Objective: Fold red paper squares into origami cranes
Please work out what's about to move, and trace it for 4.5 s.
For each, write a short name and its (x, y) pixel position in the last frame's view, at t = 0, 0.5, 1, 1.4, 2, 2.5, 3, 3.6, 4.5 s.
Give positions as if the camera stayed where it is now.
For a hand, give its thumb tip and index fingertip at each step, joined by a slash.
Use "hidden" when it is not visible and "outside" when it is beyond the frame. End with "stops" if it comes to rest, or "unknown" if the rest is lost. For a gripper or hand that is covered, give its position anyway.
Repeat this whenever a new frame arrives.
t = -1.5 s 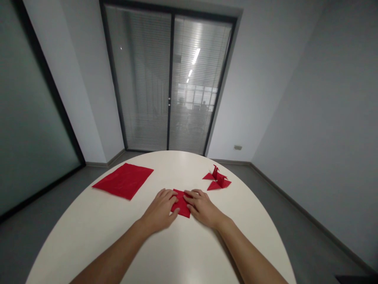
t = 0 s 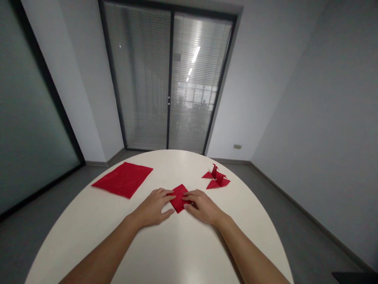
partly folded red origami paper: (180, 198) (180, 199) (181, 199) (181, 198) (181, 199) (179, 196) (182, 191) (178, 199) (179, 198)
left hand: (173, 211)/(178, 198) (175, 211)/(178, 201) (172, 204)/(176, 200) (172, 206)/(176, 202) (173, 206)/(176, 206) (173, 207)/(176, 204) (171, 190)/(173, 191) (168, 192)/(169, 191) (179, 208)/(179, 205)
right hand: (185, 205)/(181, 201) (186, 203)/(184, 205) (192, 201)/(186, 201) (187, 211)/(182, 199) (185, 219)/(183, 206) (189, 203)/(185, 205) (189, 193)/(188, 185) (188, 196)/(187, 191) (185, 205)/(183, 205)

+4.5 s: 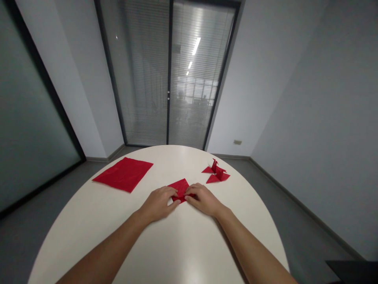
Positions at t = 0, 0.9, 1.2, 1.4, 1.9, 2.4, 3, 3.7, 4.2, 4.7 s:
right hand: (186, 198)/(183, 198) (188, 197)/(182, 196) (188, 200)/(183, 203) (189, 205)/(179, 204) (190, 200)/(184, 198) (190, 200)/(185, 197) (190, 190)/(189, 190) (189, 195)/(179, 192) (180, 205)/(181, 186) (181, 206)/(183, 185)

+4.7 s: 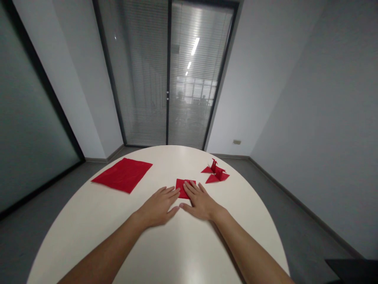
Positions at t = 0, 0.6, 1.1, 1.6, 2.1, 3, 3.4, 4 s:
partly folded red origami paper: (185, 189) (185, 190) (186, 191) (186, 191) (186, 191) (185, 190) (182, 196) (183, 200)
left hand: (178, 207)/(182, 195) (179, 214)/(185, 199) (178, 214)/(184, 201) (178, 207)/(185, 199) (177, 202)/(182, 200) (177, 194)/(177, 201) (171, 186)/(175, 178) (175, 191)/(177, 191)
right hand: (180, 206)/(182, 186) (180, 202)/(183, 185) (182, 204)/(185, 183) (191, 186)/(189, 186) (196, 196)/(190, 194) (197, 193)/(195, 193) (197, 198)/(192, 198) (196, 198)/(186, 193)

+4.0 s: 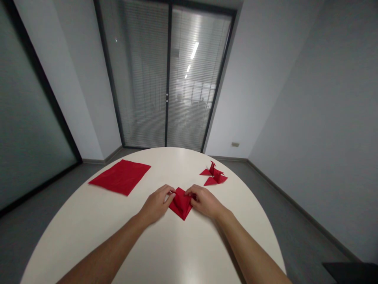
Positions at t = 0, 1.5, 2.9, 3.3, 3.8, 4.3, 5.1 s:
partly folded red origami paper: (181, 203) (181, 205) (186, 209) (184, 208) (182, 210) (183, 208) (180, 213)
left hand: (174, 194)/(176, 194) (171, 192)/(172, 193) (177, 196)/(178, 197) (175, 193)/(173, 195) (176, 194)/(176, 194) (175, 196)/(179, 192) (176, 201)/(180, 194)
right hand: (195, 200)/(185, 196) (186, 195)/(188, 194) (190, 191)/(192, 184) (196, 200)/(190, 193) (190, 203)/(190, 200) (191, 200)/(190, 199) (186, 208)/(186, 198)

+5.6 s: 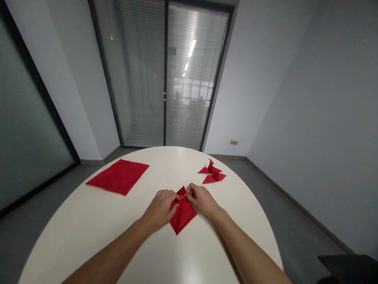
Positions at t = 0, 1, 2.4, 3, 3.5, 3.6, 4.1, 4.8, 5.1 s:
partly folded red origami paper: (181, 211) (179, 197) (178, 192) stops
left hand: (176, 203)/(180, 203) (176, 207)/(181, 197) (171, 205)/(179, 202) (169, 203)/(176, 201) (177, 213)/(178, 199) (176, 212)/(178, 198) (171, 199)/(174, 202) (174, 201)/(175, 196) (170, 200)/(177, 194)
right hand: (187, 196)/(188, 196) (182, 204)/(178, 199) (183, 204)/(179, 193) (192, 201)/(180, 185) (186, 196)/(182, 196) (186, 196)/(183, 198) (183, 199)/(179, 199) (187, 196)/(182, 195) (189, 194)/(185, 192)

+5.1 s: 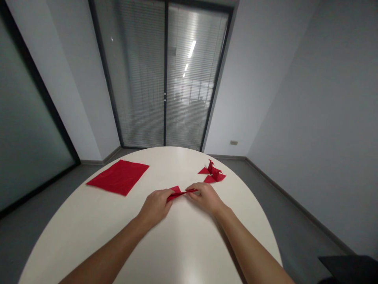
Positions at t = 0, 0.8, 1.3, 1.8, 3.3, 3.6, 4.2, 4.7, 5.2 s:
left hand: (170, 200)/(177, 194) (175, 188)/(176, 191) (170, 196)/(169, 191) (175, 202)/(180, 199) (170, 201)/(177, 201) (176, 208)/(177, 204) (173, 199)/(177, 197) (175, 205)/(181, 204) (173, 206)/(184, 201)
right hand: (189, 193)/(185, 192) (184, 186)/(181, 188) (184, 192)/(183, 186) (182, 200)/(177, 196) (186, 208)/(179, 202) (184, 204)/(181, 204) (185, 195)/(181, 195) (186, 194)/(183, 193) (182, 201)/(180, 192)

